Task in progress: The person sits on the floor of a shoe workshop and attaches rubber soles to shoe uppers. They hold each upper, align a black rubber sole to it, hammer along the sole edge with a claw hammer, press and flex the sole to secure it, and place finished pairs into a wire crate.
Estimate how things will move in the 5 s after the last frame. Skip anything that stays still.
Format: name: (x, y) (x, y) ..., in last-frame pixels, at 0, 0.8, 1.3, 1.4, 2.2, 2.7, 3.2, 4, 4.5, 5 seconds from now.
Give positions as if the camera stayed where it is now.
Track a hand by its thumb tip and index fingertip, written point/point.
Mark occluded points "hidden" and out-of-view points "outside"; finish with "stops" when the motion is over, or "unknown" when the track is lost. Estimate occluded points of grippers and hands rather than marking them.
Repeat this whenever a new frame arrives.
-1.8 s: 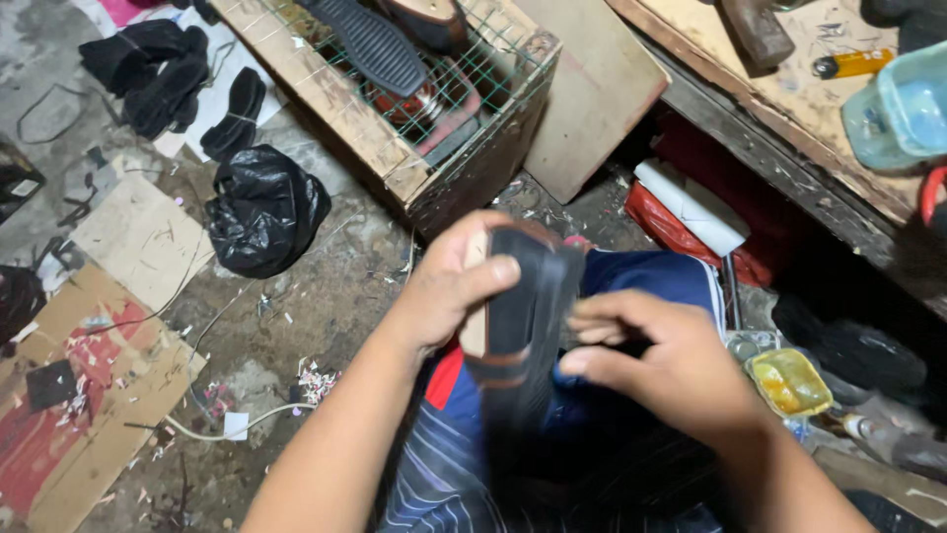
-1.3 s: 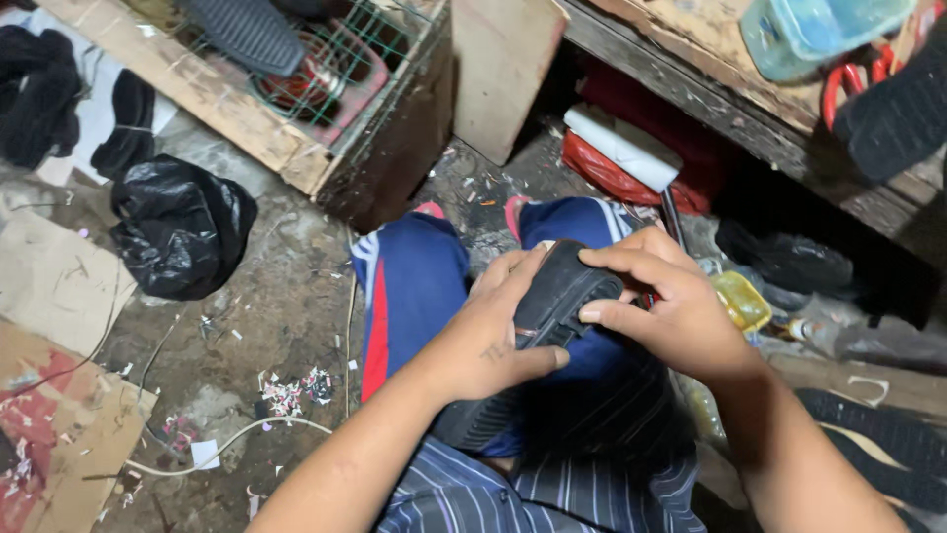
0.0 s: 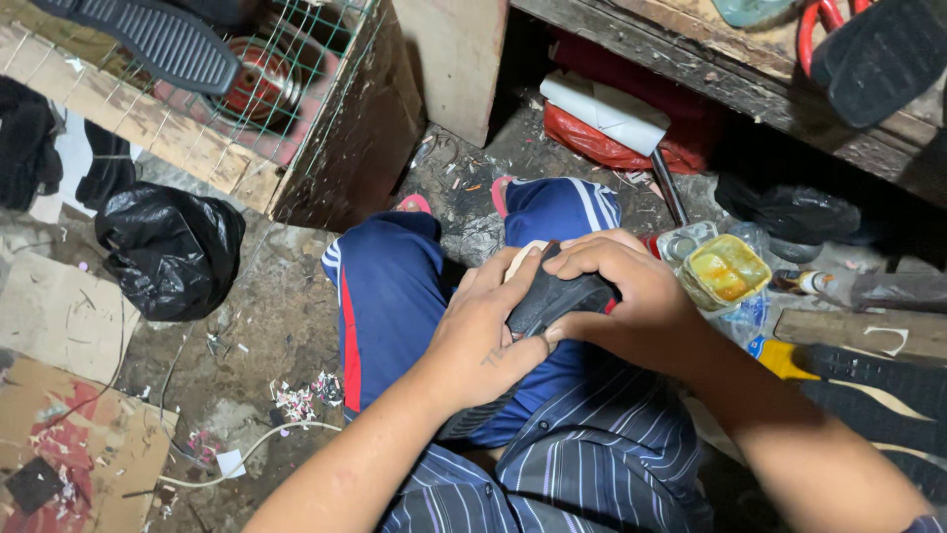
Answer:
black loafer with brown strap and ribbed sole: (533, 326) (523, 323) (524, 325) (527, 323) (478, 270) (492, 269) (515, 268) (499, 231) (517, 243) (516, 248)
wooden-handled cobbler's hammer: outside outside outside outside outside outside outside (613, 259) (537, 289) (583, 292)
left hand: (546, 343)/(537, 246) (546, 350)/(531, 248) (547, 360)/(526, 249) (544, 372)/(527, 256) (442, 285)/(359, 216) (441, 285)/(414, 252) (449, 301)/(426, 267) (434, 215)/(433, 217) (449, 245)/(437, 232) (445, 251)/(433, 233)
right hand: (557, 335)/(565, 277) (569, 329)/(572, 280) (573, 333)/(568, 265) (575, 351)/(565, 241) (542, 345)/(525, 220) (515, 294)/(522, 226) outside (606, 296)/(604, 271) (551, 325)/(558, 281) (600, 330)/(614, 302)

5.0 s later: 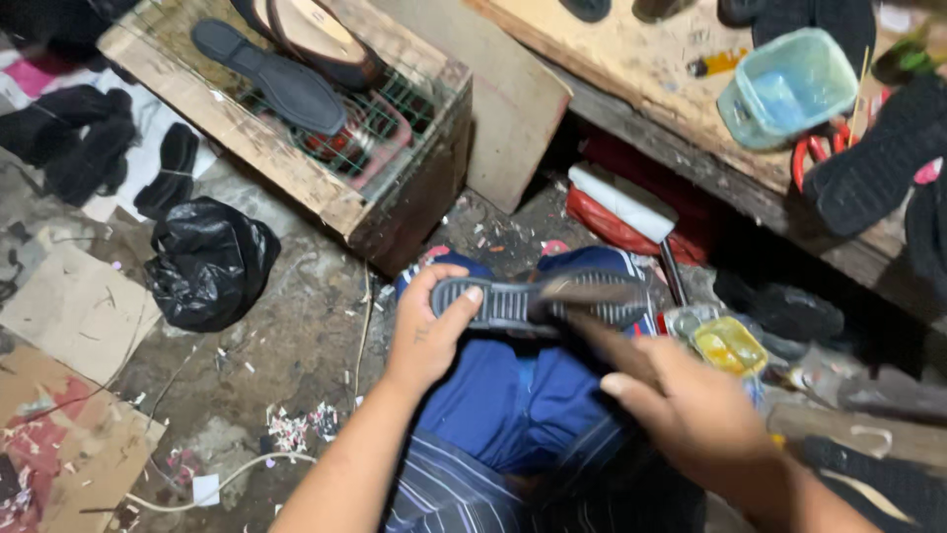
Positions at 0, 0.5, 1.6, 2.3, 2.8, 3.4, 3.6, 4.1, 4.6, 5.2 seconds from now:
wooden-handled cobbler's hammer: (610, 341) (730, 412) (658, 365) (696, 348) (718, 372) (782, 428) (611, 356) (638, 361) (586, 342) (773, 335)
left hand: (474, 297)/(464, 281) (472, 300)/(463, 280) (526, 343)/(590, 263) (519, 341)/(584, 262) (532, 355)/(557, 237) (452, 290)/(447, 274) (464, 281)/(457, 268) (474, 288)/(461, 264) (496, 351)/(484, 286) (498, 347)/(488, 288)
right hand: (613, 387)/(626, 363) (610, 383)/(624, 363) (659, 423)/(672, 415) (672, 398)/(674, 391) (679, 412)/(698, 388) (627, 407)/(633, 368) (611, 410)/(622, 385) (588, 374)/(605, 339) (593, 398)/(598, 382) (584, 390)/(597, 377)

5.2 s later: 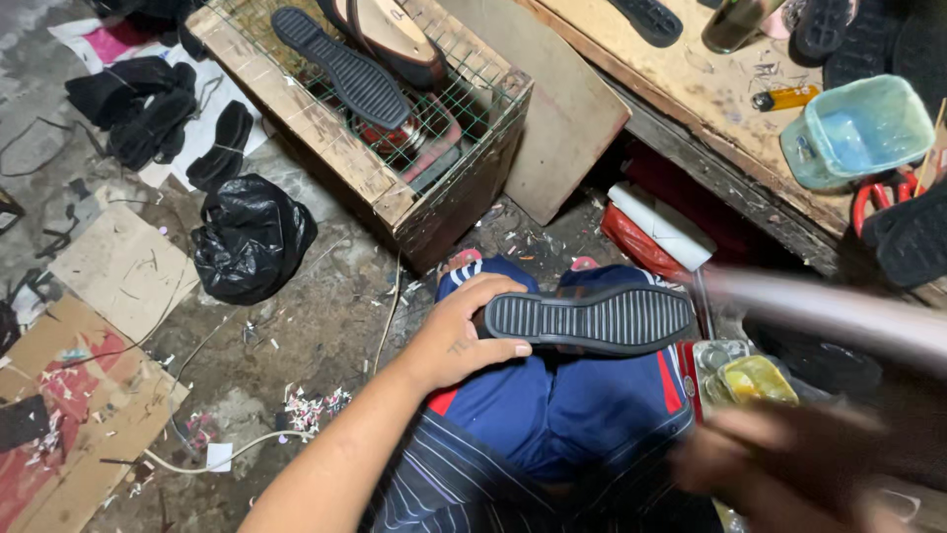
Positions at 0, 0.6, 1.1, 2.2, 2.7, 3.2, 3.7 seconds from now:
black loafer with brown strap and ribbed sole: (586, 320) (561, 325) (491, 358) (495, 353) (501, 353) (496, 348) (507, 363)
wooden-handled cobbler's hammer: (814, 378) (739, 383) (604, 356) (615, 368) (592, 308) (633, 363) (621, 346)
left hand: (524, 353)/(520, 294) (502, 344)/(505, 270) (479, 291)/(486, 265) (501, 301)/(482, 284) (518, 314)/(489, 291) (513, 318)/(507, 288) (522, 317)/(510, 294)
right hand: (604, 407)/(618, 396) (693, 394)/(683, 371) (577, 369)/(576, 380) (577, 368)/(586, 364) (553, 331)/(550, 321) (576, 360)/(611, 354) (559, 349)/(595, 345)

